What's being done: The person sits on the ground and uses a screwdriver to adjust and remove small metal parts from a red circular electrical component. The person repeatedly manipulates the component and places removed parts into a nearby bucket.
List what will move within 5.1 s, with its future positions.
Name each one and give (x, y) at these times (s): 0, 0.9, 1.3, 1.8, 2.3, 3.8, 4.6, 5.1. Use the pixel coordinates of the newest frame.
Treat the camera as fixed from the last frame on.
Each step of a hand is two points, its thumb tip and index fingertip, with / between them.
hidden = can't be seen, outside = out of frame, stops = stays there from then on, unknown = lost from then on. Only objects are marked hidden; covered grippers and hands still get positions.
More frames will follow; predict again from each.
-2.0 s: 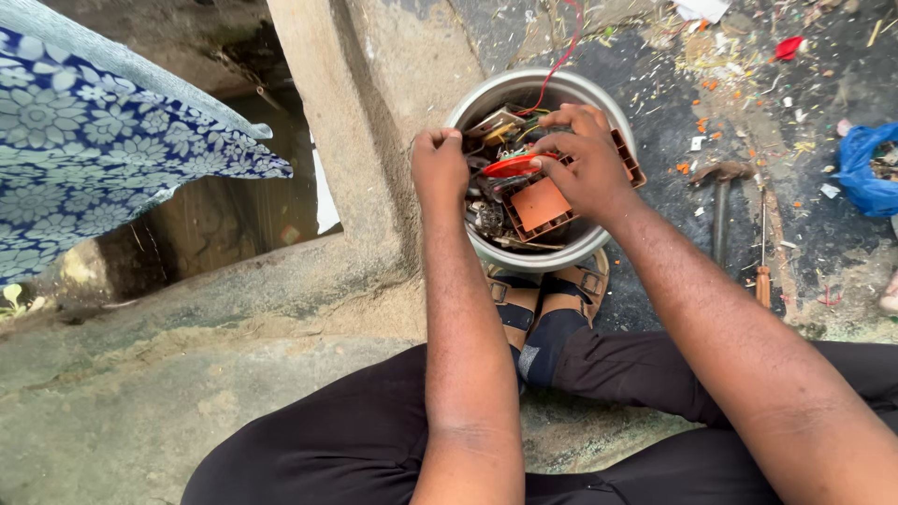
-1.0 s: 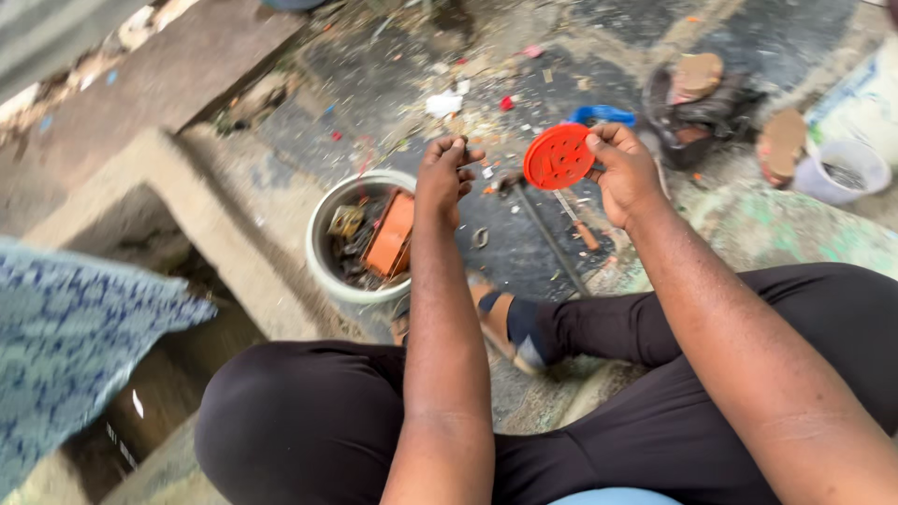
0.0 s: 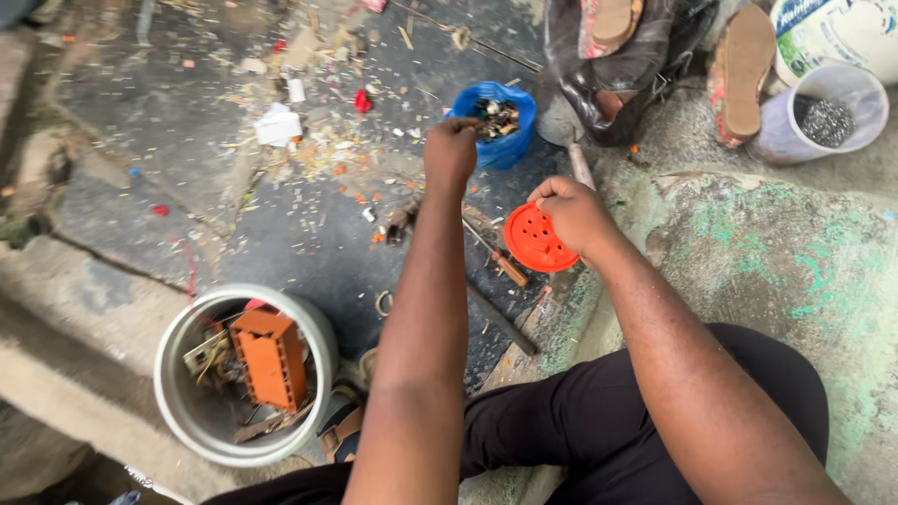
red round plastic disc with circuit board: (540, 237) (489, 241) (439, 262) (442, 250) (424, 241) (334, 280) (310, 267) (300, 266)
wooden-handled screwdriver: (495, 254) (495, 254) (495, 254) (495, 254) (495, 254) (472, 298) (429, 331) (410, 326)
left hand: (468, 133)/(475, 123) (463, 261)/(459, 224) (411, 269)/(410, 249) (410, 271)/(405, 237) (407, 253)/(399, 230) (289, 295)/(296, 257) (278, 285)/(277, 252) (278, 282)/(273, 254)
right hand: (541, 203)/(534, 206) (470, 218)/(439, 228) (466, 251)/(442, 247) (472, 240)/(445, 227) (465, 210)/(449, 227) (487, 280)/(473, 274) (464, 327)/(449, 302) (459, 315)/(439, 297)

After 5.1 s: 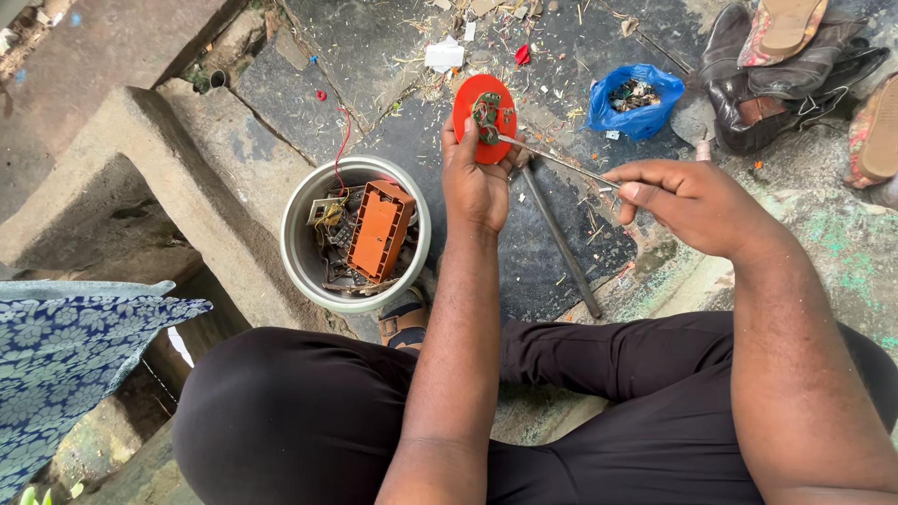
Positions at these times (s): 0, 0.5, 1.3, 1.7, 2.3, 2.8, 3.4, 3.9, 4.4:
red round plastic disc with circuit board: (485, 119) (489, 121) (492, 122) (493, 123) (500, 122) (501, 123) (505, 128) (502, 131) (495, 119)
left hand: (467, 122)/(464, 104) (475, 124)/(470, 108) (477, 125)/(472, 107) (479, 126)/(473, 109) (500, 132)/(492, 110) (498, 133)/(493, 115) (501, 135)/(497, 122) (499, 135)/(498, 131) (500, 128)/(497, 121)
right hand: (626, 191)/(605, 179) (625, 192)/(603, 184) (627, 193)/(605, 181) (629, 194)/(607, 184) (638, 192)/(618, 188) (628, 205)/(627, 178) (630, 202)/(630, 182) (615, 195)/(620, 186) (615, 198)/(623, 187)

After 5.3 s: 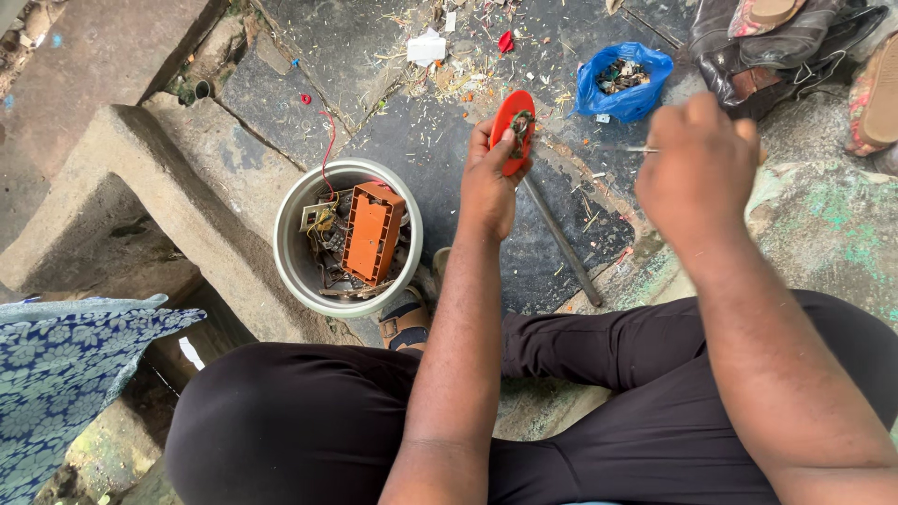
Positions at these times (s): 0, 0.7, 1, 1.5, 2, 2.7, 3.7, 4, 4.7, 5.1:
red round plastic disc with circuit board: (515, 130) (550, 132) (553, 134) (553, 133) (554, 133) (561, 136) (569, 135) (568, 137) (538, 144) (522, 160)
wooden-handled screwdriver: (638, 149) (580, 134) (570, 154) (580, 147) (574, 148) (575, 154) (589, 143) (584, 146) (691, 80) (614, 198)
left hand: (506, 133)/(506, 120) (540, 144)/(542, 124) (528, 141)/(539, 119) (530, 141)/(543, 119) (530, 139)/(541, 118) (535, 139)/(550, 135) (541, 141)/(557, 125) (541, 140)/(552, 120) (498, 145)/(524, 127) (487, 160)/(512, 144)
right hand: (658, 150)/(655, 144) (565, 159)/(566, 163) (570, 164)/(569, 151) (571, 160)/(573, 155) (565, 159)/(572, 162) (571, 164)/(577, 154) (579, 160)/(592, 144) (580, 160)/(583, 154) (648, 144)/(650, 143) (611, 220)/(627, 214)

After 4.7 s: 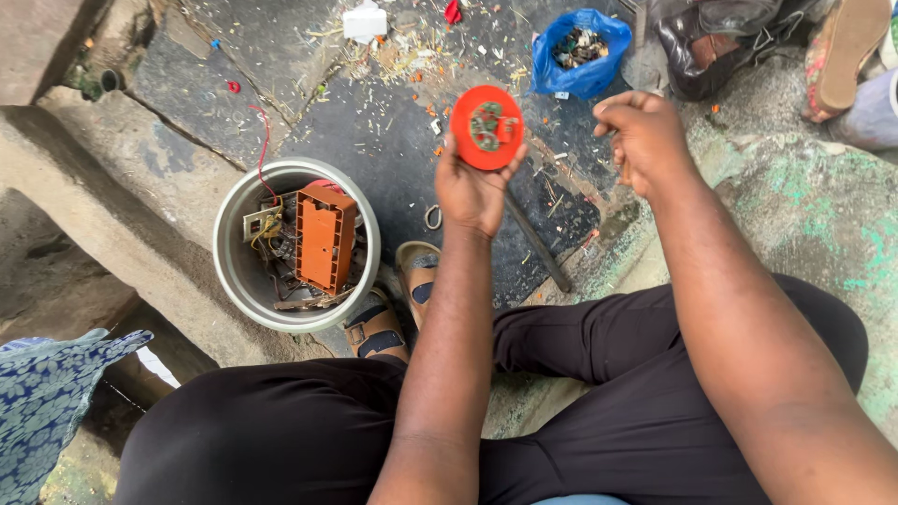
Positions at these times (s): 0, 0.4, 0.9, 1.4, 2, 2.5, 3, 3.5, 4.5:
red round plastic disc with circuit board: (487, 128) (474, 144) (487, 156) (481, 153) (480, 158) (488, 145) (522, 131) (508, 174) (506, 155)
wooden-handled screwdriver: (640, 42) (574, 170) (552, 173) (562, 157) (539, 185) (651, 8) (518, 149) (531, 188) (518, 157)
left hand: (445, 134)/(470, 109) (437, 149)/(462, 127) (453, 160)/(475, 144) (446, 159)/(469, 142) (446, 163)/(468, 146) (450, 149)/(475, 129) (485, 145)/(517, 124) (474, 183)/(493, 163) (463, 160)/(494, 134)
right hand: (602, 115)/(604, 114) (573, 193)/(588, 185) (564, 189)/(571, 182) (570, 179)/(574, 180) (545, 199)/(552, 197) (623, 30)/(628, 26) (526, 172)/(535, 147) (524, 196)/(527, 195) (530, 167)/(534, 160)

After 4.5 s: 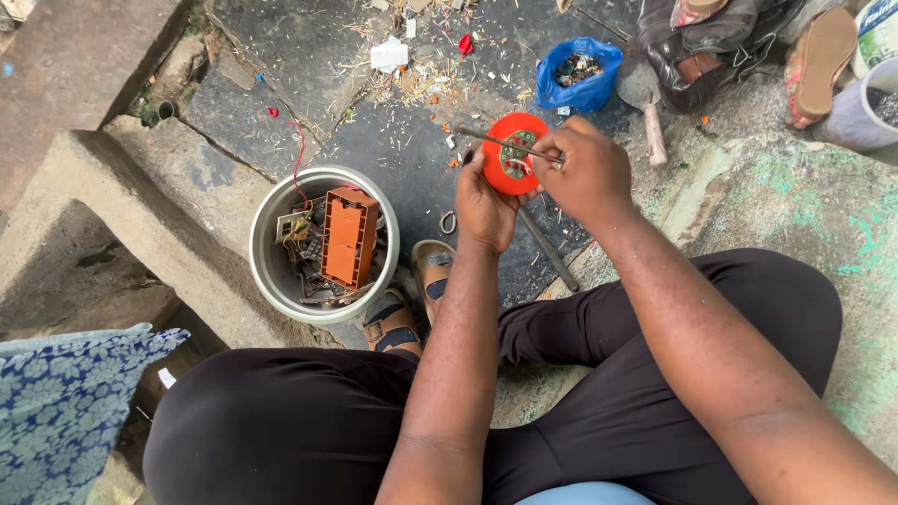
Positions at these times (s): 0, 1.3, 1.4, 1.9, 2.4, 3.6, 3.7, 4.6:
red round plastic disc with circuit board: (515, 153) (464, 133) (460, 131) (449, 131) (449, 132) (444, 119) (445, 107) (426, 107)
wooden-handled screwdriver: (526, 150) (531, 134) (539, 132) (534, 152) (534, 150) (510, 159) (512, 164) (533, 158)
left hand: (475, 156)/(504, 134) (423, 145)/(452, 115) (418, 138)/(450, 116) (438, 134)/(432, 113) (445, 135)/(433, 115) (429, 129)/(427, 104) (427, 121)/(425, 94) (406, 117)/(411, 94)
right hand: (537, 160)/(541, 153) (556, 161)/(550, 142) (561, 150)/(552, 132) (564, 170)/(563, 160) (563, 170)/(565, 160) (537, 171)/(529, 169) (532, 170)/(524, 171) (545, 184)/(546, 169)

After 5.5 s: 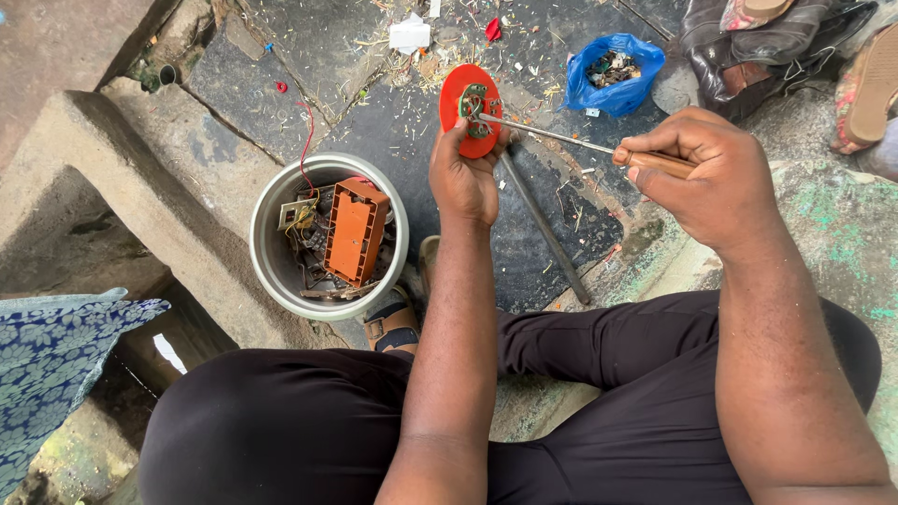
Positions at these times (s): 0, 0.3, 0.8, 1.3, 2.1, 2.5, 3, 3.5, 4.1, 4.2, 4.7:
red round plastic disc with circuit board: (471, 111) (475, 112) (475, 115) (475, 118) (470, 128) (483, 134) (484, 147) (489, 146) (543, 149) (546, 149) (552, 152)
wooden-handled screwdriver: (589, 146) (585, 148) (585, 148) (582, 157) (575, 160) (580, 169) (582, 166) (591, 165) (558, 115) stops
left hand: (456, 124)/(462, 103) (461, 124)/(468, 103) (462, 125)/(467, 104) (468, 131)/(471, 110) (470, 138)/(476, 123) (481, 144)/(487, 132) (483, 150)/(486, 139) (487, 151)/(494, 139) (528, 152)/(545, 142) (532, 153)/(549, 146) (536, 154)/(556, 143)
right hand: (632, 170)/(630, 152) (626, 170)/(623, 154) (625, 172)/(622, 154) (609, 180)/(615, 169) (607, 176)/(617, 173) (603, 180)/(621, 188) (606, 181)/(605, 158) (622, 171)/(632, 154) (557, 155)/(567, 157) (559, 155)/(566, 154) (563, 151)/(573, 157)

